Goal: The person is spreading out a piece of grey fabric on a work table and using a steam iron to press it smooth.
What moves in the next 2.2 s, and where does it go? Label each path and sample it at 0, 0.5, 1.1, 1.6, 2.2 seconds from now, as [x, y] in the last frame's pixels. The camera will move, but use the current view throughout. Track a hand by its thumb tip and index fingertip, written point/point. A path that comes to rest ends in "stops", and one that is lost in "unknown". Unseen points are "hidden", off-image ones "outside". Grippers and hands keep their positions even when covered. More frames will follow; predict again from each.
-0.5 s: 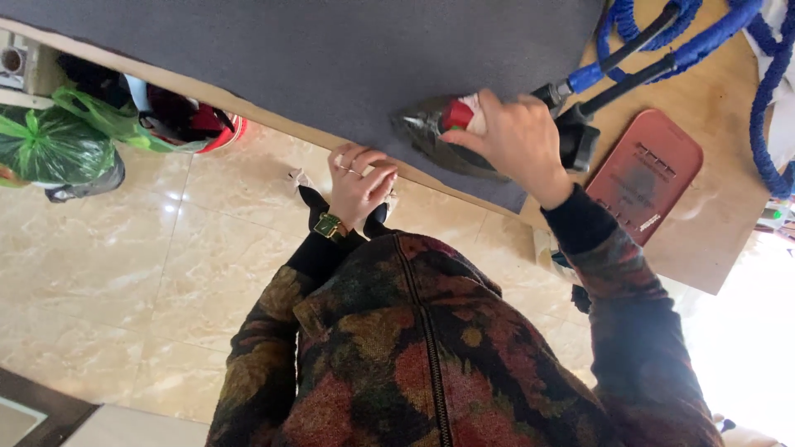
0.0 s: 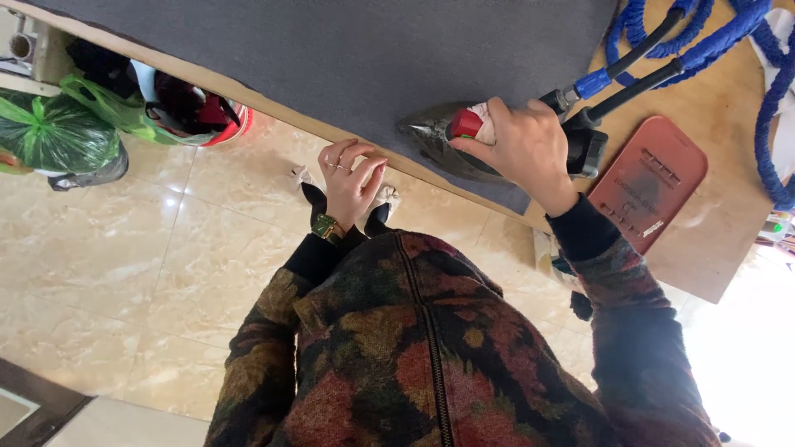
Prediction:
steam iron with red-tipped handle: [494, 140] [499, 131] [459, 13] [410, 84] [409, 48]
left hand: [382, 164]/[385, 161] [395, 167]/[398, 150] [400, 173]/[399, 151] [390, 164]/[390, 158] [393, 168]/[393, 162]
right hand: [453, 146]/[491, 123] [452, 128]/[498, 108] outside [353, 74]/[409, 59] [343, 20]/outside

